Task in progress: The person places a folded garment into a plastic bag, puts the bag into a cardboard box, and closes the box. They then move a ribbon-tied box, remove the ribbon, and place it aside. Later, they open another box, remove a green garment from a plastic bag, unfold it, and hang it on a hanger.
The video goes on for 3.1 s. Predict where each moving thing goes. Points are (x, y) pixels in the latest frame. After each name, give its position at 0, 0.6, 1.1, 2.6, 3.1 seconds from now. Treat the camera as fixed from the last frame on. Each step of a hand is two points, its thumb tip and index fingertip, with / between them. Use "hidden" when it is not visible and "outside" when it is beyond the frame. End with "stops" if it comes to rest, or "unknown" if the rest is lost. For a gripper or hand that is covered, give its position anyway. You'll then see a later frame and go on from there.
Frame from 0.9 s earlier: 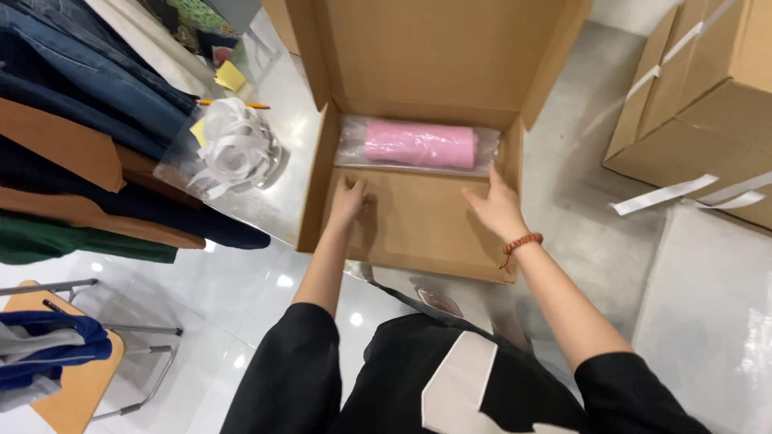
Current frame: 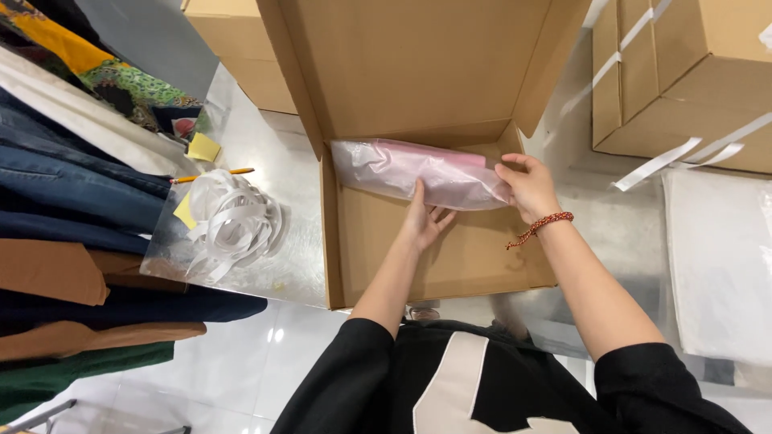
clear plastic bag with rolled pink garment: (420, 174) (422, 190) (433, 198) (458, 301) (459, 326)
left hand: (418, 173)/(430, 189) (389, 198)/(420, 196) (432, 214)/(430, 197) (352, 369)/(348, 361) outside
right hand: (497, 164)/(505, 157) (508, 199)/(504, 192) (518, 220)/(524, 197) (558, 317)/(545, 316) (582, 372)/(582, 370)

